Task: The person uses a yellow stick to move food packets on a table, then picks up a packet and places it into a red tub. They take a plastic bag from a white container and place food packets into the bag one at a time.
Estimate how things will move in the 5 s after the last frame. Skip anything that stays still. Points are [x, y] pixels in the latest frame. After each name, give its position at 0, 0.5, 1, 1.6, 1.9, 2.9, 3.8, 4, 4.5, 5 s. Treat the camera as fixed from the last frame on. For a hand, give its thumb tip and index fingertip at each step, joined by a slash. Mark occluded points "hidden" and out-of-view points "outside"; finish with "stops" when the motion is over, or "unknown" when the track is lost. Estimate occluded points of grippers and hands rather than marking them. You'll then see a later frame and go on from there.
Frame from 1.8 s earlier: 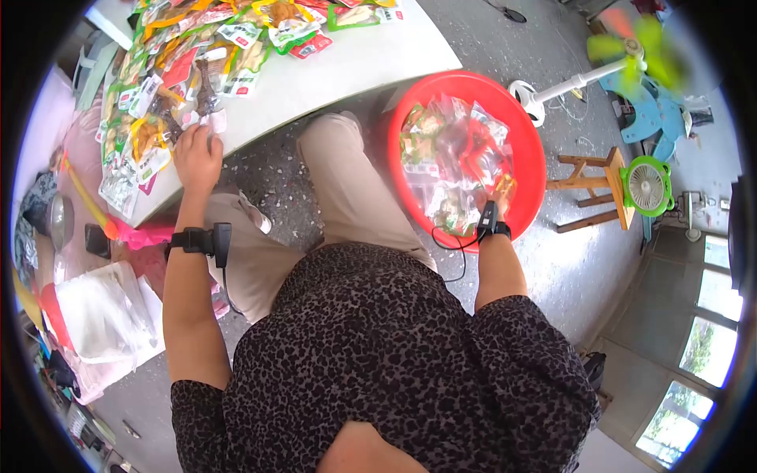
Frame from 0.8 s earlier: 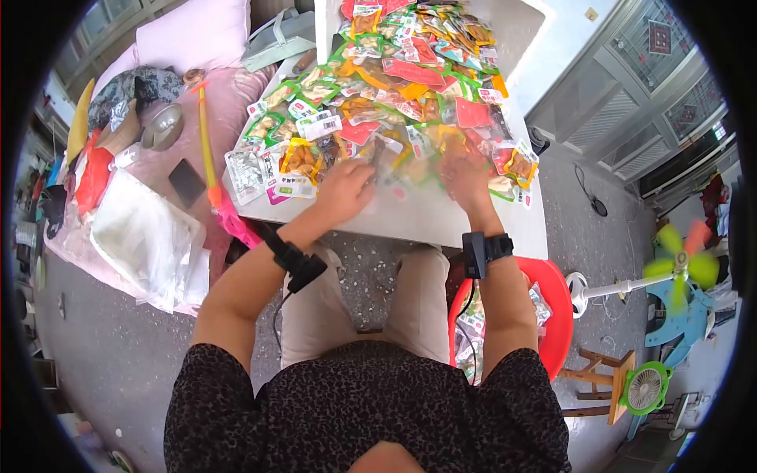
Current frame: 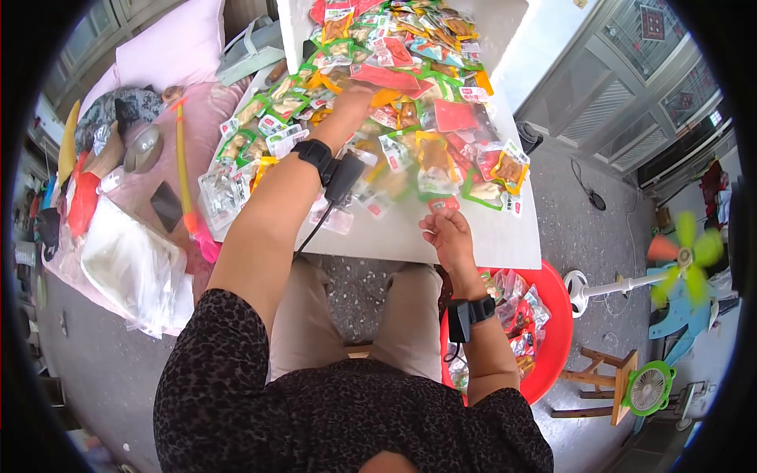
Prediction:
large orange food packet: [369, 95] [352, 124] [372, 184] [467, 225] [559, 288] [485, 333] stops
flat red food packet: [386, 78] [360, 101] [347, 150] [334, 197] stops
left hand: [372, 95]/[376, 94] [361, 130]/[363, 127] [381, 216]/[383, 212] [346, 241]/[347, 228] [342, 237]/[343, 223] [341, 239]/[342, 229] [341, 244]/[342, 238] [352, 259]/[354, 248] [471, 351]/[478, 343] [494, 327]/[491, 334]
right hand: [439, 216]/[436, 212] [417, 197]/[412, 195] [399, 181]/[397, 172] [508, 253]/[503, 235] [581, 332]/[584, 316] [532, 363]/[530, 361] [542, 122]/[539, 119] [532, 85]/[529, 86] [510, 68]/[507, 69] [503, 88]/[505, 86]

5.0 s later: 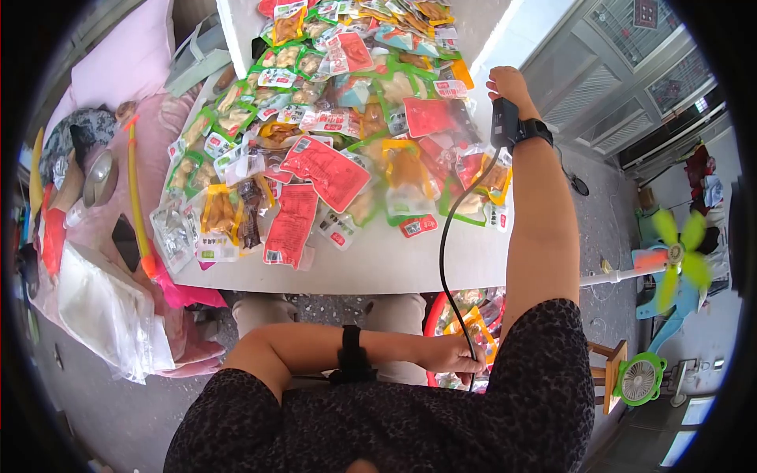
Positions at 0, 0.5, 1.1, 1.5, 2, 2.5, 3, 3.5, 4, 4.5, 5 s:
large orange food packet: [460, 74] [460, 72] [460, 59] [485, 47] [470, 173] [540, 347] [529, 365] [526, 309] [495, 300] stops
left hand: [478, 368]/[476, 374] [462, 348]/[461, 353] [456, 367]/[455, 372] [437, 379]/[436, 381] [404, 397]/[407, 391] [390, 411]/[399, 398] [331, 378]/[334, 366] [327, 368]/[329, 358] [329, 370]/[331, 359] [315, 371]/[319, 357] [220, 367]/[223, 355]
right hand: [486, 81]/[488, 79] [466, 77]/[467, 77] [479, 48]/[476, 49] [512, 29]/[504, 29] [603, 170]/[588, 160] [592, 359]/[587, 354] [554, 377]/[551, 374] [539, 343]/[543, 345] [527, 338]/[526, 337] [425, 341]/[422, 335] [399, 334]/[397, 329]

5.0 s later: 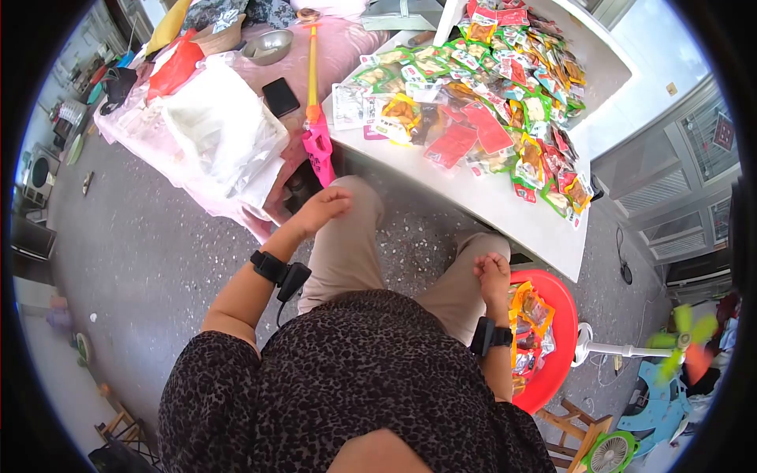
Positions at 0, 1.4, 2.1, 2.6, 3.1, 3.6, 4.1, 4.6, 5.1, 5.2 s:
clear zip plastic bag: hidden hidden hidden [233, 127] [233, 127] [235, 130] [232, 132] [252, 126] [382, 218] [386, 218]
left hand: [348, 203]/[352, 198] [409, 139]/[409, 133] [296, 134]/[294, 128] [237, 139]/[228, 136] [234, 143]/[233, 139] [234, 146]/[232, 145] [223, 132]/[220, 133] [261, 122]/[259, 116] [405, 242]/[413, 224] [409, 243]/[417, 224]
right hand: [488, 258]/[488, 254] [489, 254]/[490, 249] [490, 253]/[490, 247] [490, 253]/[490, 248] [488, 252]/[488, 247] [487, 252]/[487, 247] [485, 251]/[485, 247] [481, 250]/[481, 245] [410, 232]/[404, 228] [410, 231]/[405, 228]

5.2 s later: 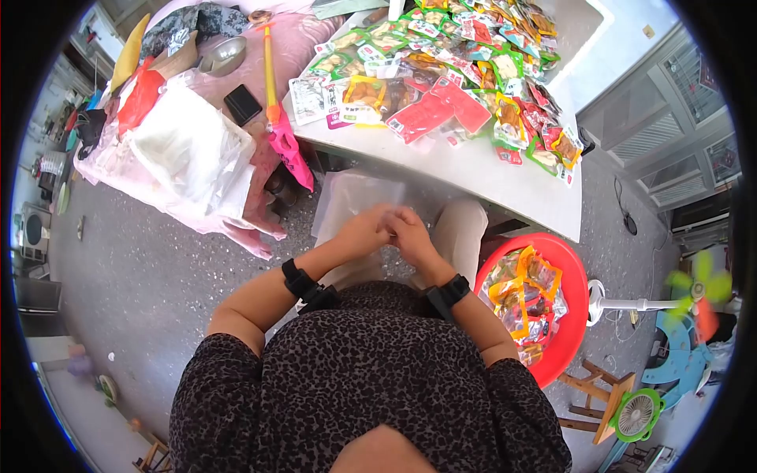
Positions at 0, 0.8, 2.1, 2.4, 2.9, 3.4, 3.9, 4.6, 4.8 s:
flat red food packet: [462, 105] [462, 105] [474, 113] [453, 137] [440, 141] [414, 132] [382, 116] [383, 120] [386, 122]
flat red food packet: [419, 118] [419, 118] [419, 118] [419, 118] [419, 118] [419, 118] [428, 112] [468, 125] [476, 144]
clear zip plastic bag: [358, 207] [374, 186] [386, 108] [384, 110] [391, 113] [400, 116] [390, 110] [390, 112] [393, 115]
left hand: [388, 230]/[394, 208] [363, 186]/[364, 175] [412, 135]/[410, 133] [413, 132]/[410, 134] [421, 139]/[418, 137] [423, 147]/[424, 140] [404, 128]/[404, 126] [412, 133]/[412, 131] [417, 132]/[418, 131]
right hand: [388, 216]/[383, 214] [397, 197]/[396, 190] [486, 126]/[489, 126] [474, 156]/[477, 157] [458, 151]/[458, 151] [437, 150]/[428, 148] [440, 129]/[439, 123] [493, 137]/[491, 135] [503, 164]/[503, 159]

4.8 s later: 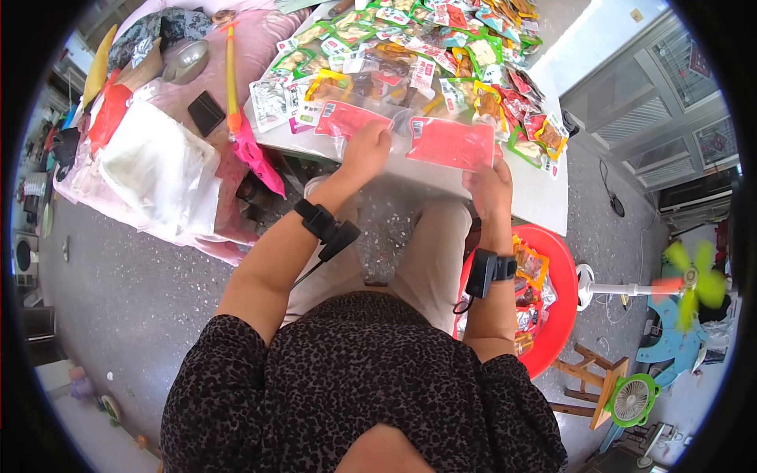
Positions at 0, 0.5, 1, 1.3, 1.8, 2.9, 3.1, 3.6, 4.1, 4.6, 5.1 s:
flat red food packet: [351, 122] [352, 128] [356, 138] [352, 137] [355, 137] [353, 137] [354, 137] [353, 140] [352, 146] [351, 146] [348, 138]
flat red food packet: [451, 142] [423, 150] [365, 140] [359, 139] [362, 139] [362, 139] [362, 139] [361, 143] [358, 149] [356, 144] [353, 137]
flat red food packet: [490, 149] [490, 149] [490, 149] [487, 148] [496, 148] [495, 165] [483, 168] [481, 173] [440, 175] [373, 138] [358, 131]
clear zip plastic bag: [357, 116] [364, 119] [366, 129] [364, 131] [366, 131] [366, 131] [366, 131] [366, 131] [369, 133] [366, 132] [363, 130]
left hand: [385, 133]/[386, 131] [401, 143]/[398, 139] [404, 142]/[405, 135] [401, 144]/[401, 139] [402, 148]/[402, 144] [403, 150]/[401, 146] [403, 150]/[402, 146] [403, 151]/[400, 150] [400, 157]/[398, 152] [402, 165]/[411, 149] [397, 168]/[398, 165]
right hand: [482, 163]/[481, 157] [436, 164]/[436, 160] [400, 156]/[399, 153] [478, 157]/[482, 148] [499, 165]/[500, 161] [499, 167]/[517, 158] [485, 174]/[509, 159] [502, 176]/[500, 171] [460, 178]/[457, 168] [402, 160]/[394, 158] [394, 156]/[390, 150]

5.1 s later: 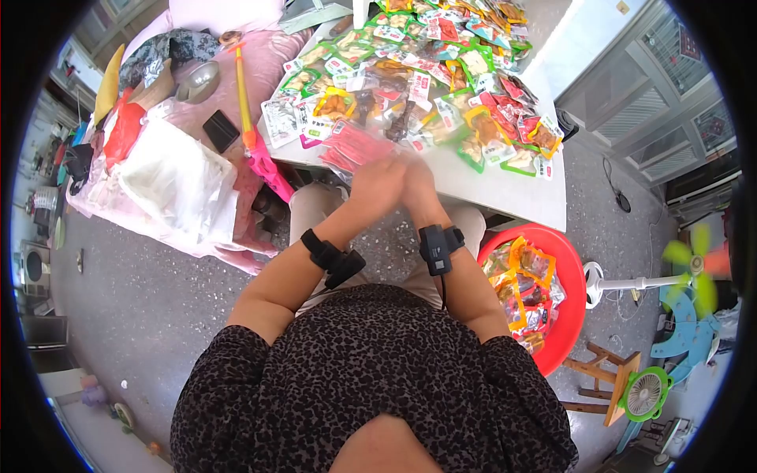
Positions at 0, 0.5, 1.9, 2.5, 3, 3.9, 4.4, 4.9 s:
flat red food packet: [352, 150] [382, 165] [417, 218] [437, 238] [546, 293] hidden hidden hidden
flat red food packet: [356, 149] [386, 163] [420, 220] [439, 240] [546, 295] hidden hidden hidden
flat red food packet: [361, 144] [390, 160] [426, 220] [442, 241] [546, 297] hidden hidden hidden
clear zip plastic bag: [367, 143] [390, 150] [430, 212] [429, 229] [546, 293] [488, 319] hidden hidden
left hand: [398, 176]/[398, 172] [382, 131]/[385, 132] [401, 195]/[396, 195] [395, 207]/[398, 208] [359, 221]/[360, 223] [357, 219]/[358, 221] [252, 180]/[252, 179] [184, 193]/[178, 189]
right hand: [395, 165]/[391, 160] [443, 163]/[447, 154] [476, 215]/[475, 213] [465, 245]/[466, 240] [552, 302]/[550, 301] [503, 320]/[501, 322] [483, 218]/[483, 213] [447, 217]/[448, 211]

